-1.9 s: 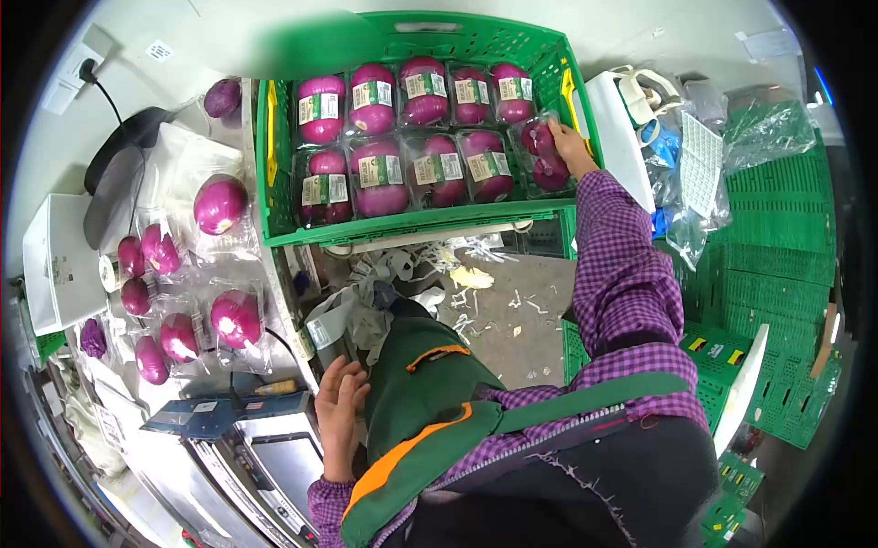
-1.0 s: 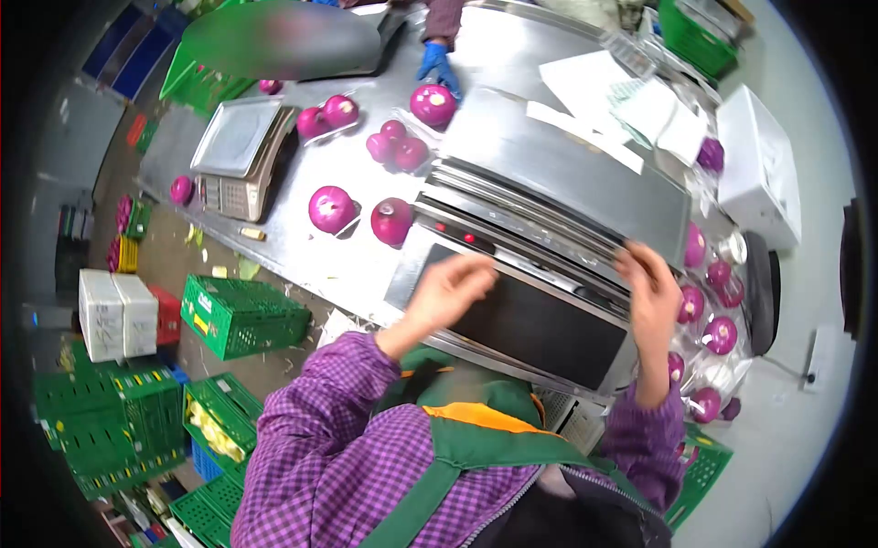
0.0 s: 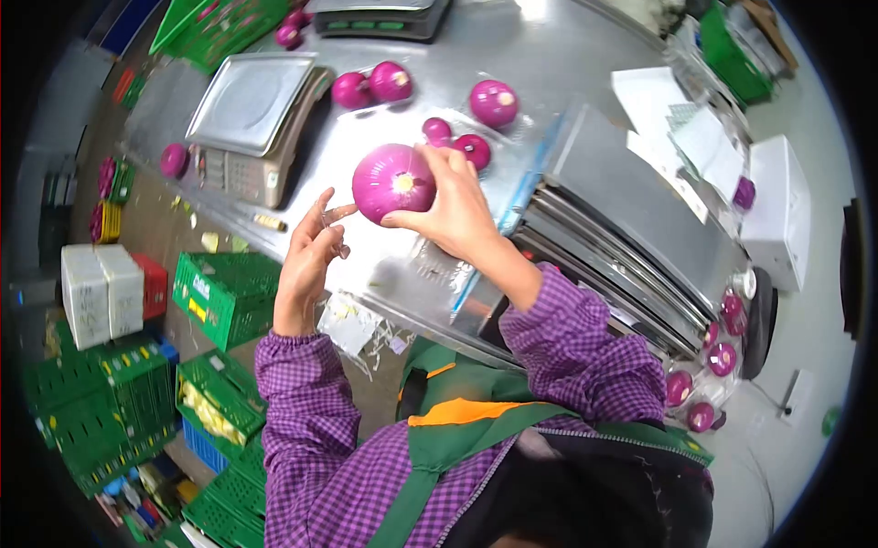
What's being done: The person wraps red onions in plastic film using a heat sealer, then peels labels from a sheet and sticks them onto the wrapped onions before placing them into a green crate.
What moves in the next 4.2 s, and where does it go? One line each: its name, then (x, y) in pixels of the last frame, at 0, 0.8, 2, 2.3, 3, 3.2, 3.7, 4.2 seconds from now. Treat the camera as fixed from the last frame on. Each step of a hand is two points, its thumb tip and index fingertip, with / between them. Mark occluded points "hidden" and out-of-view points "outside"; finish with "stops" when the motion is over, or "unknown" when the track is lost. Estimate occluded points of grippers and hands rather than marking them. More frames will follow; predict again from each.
large red onion in a clear tray: (394, 185) (705, 250) (700, 249) (700, 249) (629, 366) (611, 357) (587, 379) (538, 390)
clear plastic wrapping film: hidden (667, 295) (682, 338) (665, 221) (613, 270) stops
left hand: (342, 228)/(336, 192) (675, 227)/(670, 211) (658, 347)/(657, 341) (706, 155)/(692, 160) (618, 318)/(606, 334) (606, 320)/(594, 338) (541, 330)/(542, 343) (526, 384)/(523, 382)
right hand: (395, 222)/(428, 149) (688, 266)/(732, 239) (759, 373)/(755, 364) (756, 236)/(751, 220) (673, 365)/(651, 361) (651, 366)/(628, 368) (643, 399)/(632, 403) (564, 398)/(557, 391)

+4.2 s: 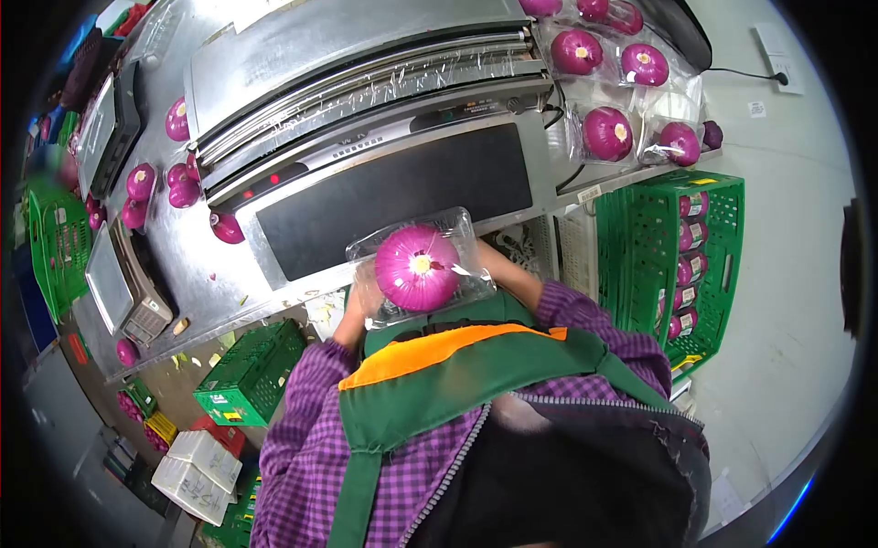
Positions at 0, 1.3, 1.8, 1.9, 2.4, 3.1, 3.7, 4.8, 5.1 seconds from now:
large red onion in a clear tray: (417, 267) outside outside outside outside stops
dark red onion in a clear tray: (228, 226) (228, 226) (228, 226) (228, 226) (254, 213) (226, 249) (192, 267) (351, 15) (351, 15)
clear plastic wrapping film: (370, 99) (370, 99) (370, 99) (370, 99) (370, 99) (370, 99) (370, 99) (377, 99) (388, 131)
left hand: (395, 274)/(395, 272) (436, 170)/(429, 140) (363, 151)/(362, 134) (290, 192)/(291, 179) (247, 269)/(239, 269) (220, 291)/(219, 288) (186, 299)/(182, 293) (266, 126)/(251, 119) (259, 201)/(274, 173)
right hand: (445, 255)/(439, 252) outside outside outside (216, 220)/(197, 199) (212, 274)/(195, 241) (189, 294)/(156, 257) (461, 52)/(480, 47) (503, 46)/(493, 45)

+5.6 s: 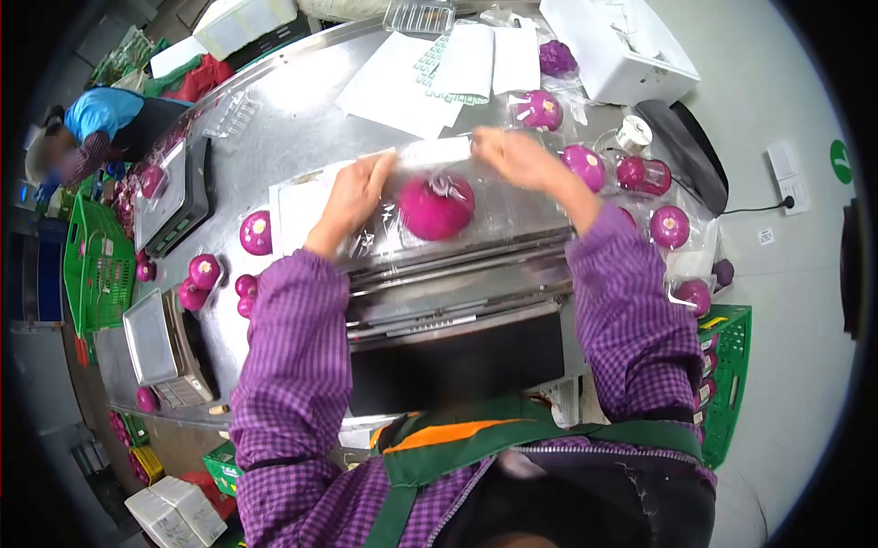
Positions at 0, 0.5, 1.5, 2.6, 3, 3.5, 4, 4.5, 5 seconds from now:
dark red onion in a clear tray: (436, 204) (459, 362) (458, 414) (468, 443) (271, 413) (285, 392) (285, 392) (285, 392) hidden
large red onion in a clear tray: (257, 232) (257, 232) (257, 232) (257, 232) (257, 232) (257, 232) (260, 233) (207, 196) (405, 218)
clear plastic wrapping film: (436, 185) (438, 287) stops
left hand: (379, 154)/(382, 161) (392, 327)/(423, 338) (346, 405)/(359, 406) (396, 422)/(431, 410) (231, 425)/(255, 405) (235, 362)/(237, 359) (240, 246)/(237, 234) (186, 214)/(188, 204) (383, 228)/(342, 207)
right hand: (482, 139)/(480, 140) (525, 315)/(510, 317) (572, 378)/(562, 389) (555, 402)/(502, 392) (434, 391)/(412, 376) (263, 268)/(265, 257) (278, 206)/(281, 204) (235, 155)/(238, 160) (440, 169)/(438, 170)

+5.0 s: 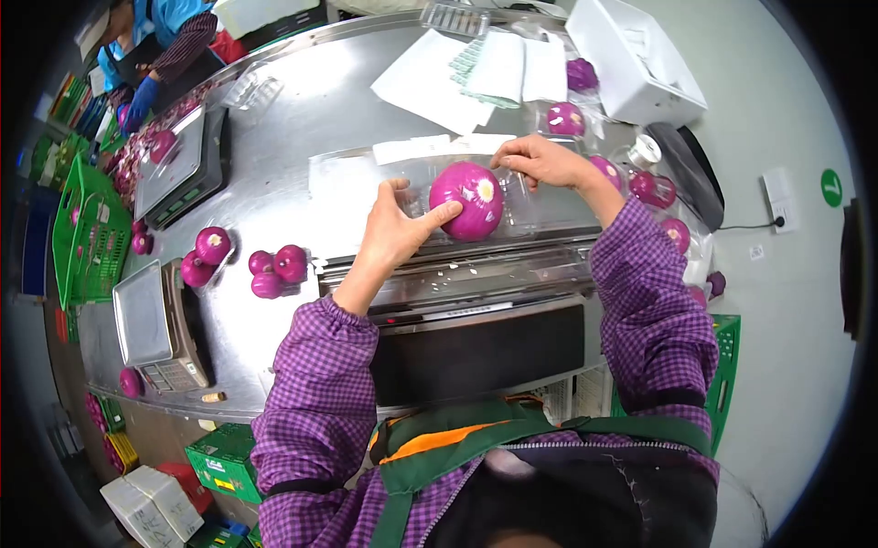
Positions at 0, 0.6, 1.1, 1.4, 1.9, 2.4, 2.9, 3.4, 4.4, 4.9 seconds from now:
large red onion in a clear tray: (466, 200) (495, 203) (491, 200) (492, 201) (497, 200) (512, 201) (512, 201) (518, 212) (500, 382) (504, 403)
clear plastic wrapping film: (466, 274) (466, 274) (466, 274) (466, 274) (466, 274) (479, 255) (528, 273) (490, 263) (466, 264) (466, 264)
left hand: (449, 206)/(396, 184) (475, 201)/(422, 186) (475, 195)/(426, 184) (466, 207)/(424, 186) (448, 221)/(439, 196) (421, 282)/(402, 266) (427, 341)/(432, 350) (465, 173)/(472, 190) (443, 388)/(449, 402) (379, 395)/(391, 421)
right hand: (501, 159)/(495, 160) (513, 186)/(507, 174) (534, 218)/(538, 214) (602, 390)/(593, 381) (574, 364)/(575, 366) (573, 251)/(582, 249) (711, 240)/(695, 227) (569, 174)/(544, 175) (573, 378)/(562, 383) (603, 360)/(591, 370)

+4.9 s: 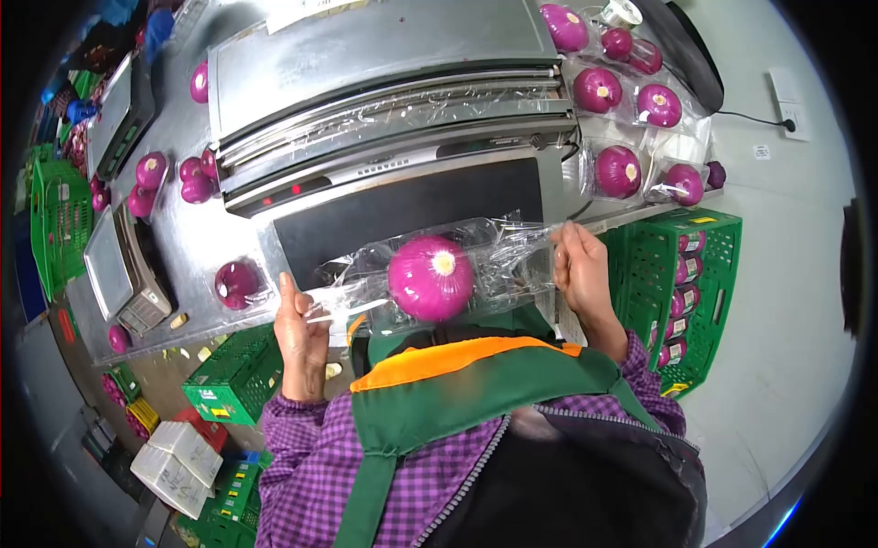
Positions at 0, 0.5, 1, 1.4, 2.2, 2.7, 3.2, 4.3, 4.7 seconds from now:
large red onion in a clear tray: (431, 278) (449, 307) (453, 337) (432, 266) (454, 232) (430, 236) (433, 237) (186, 307) (184, 305)
left hand: (286, 276)/(302, 306) (424, 276)/(429, 270) (407, 357)/(420, 301) (367, 266)/(398, 251) (392, 223)/(408, 216) (328, 247)/(346, 229) (228, 295)/(220, 290) (170, 329)/(187, 322) (153, 206)/(152, 200)
right hand: (566, 227)/(550, 240) (457, 274)/(445, 277) (442, 277)/(425, 285) (483, 241)/(477, 205) (509, 210)/(493, 201) (485, 202)/(468, 191) (475, 203)/(453, 195) (164, 105)/(169, 104) (188, 47)/(187, 45)

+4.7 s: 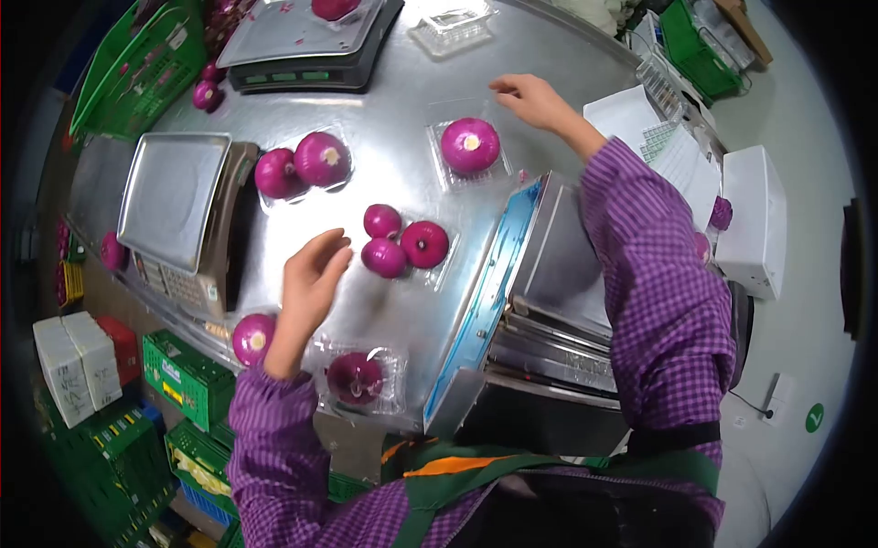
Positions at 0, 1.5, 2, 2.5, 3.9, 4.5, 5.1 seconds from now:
large red onion in a clear tray: (469, 145) (678, 342) (683, 340) (683, 340) (571, 453) (527, 455) (585, 524)
clear plastic wrapping film: (562, 349) (562, 349) (593, 338) (668, 405) (611, 365) stops
left hand: (344, 251)/(337, 230) (642, 289)/(633, 266) (585, 365)/(577, 347) (660, 478)/(673, 464) (528, 440)/(516, 444) (498, 449)/(498, 439) (566, 518)/(571, 500)
right hand: (499, 96)/(492, 85) (676, 376)/(670, 376) (668, 388)/(674, 386) (748, 431)/(753, 424) (609, 462)/(596, 462) (545, 456)/(537, 447) (591, 494)/(579, 485)

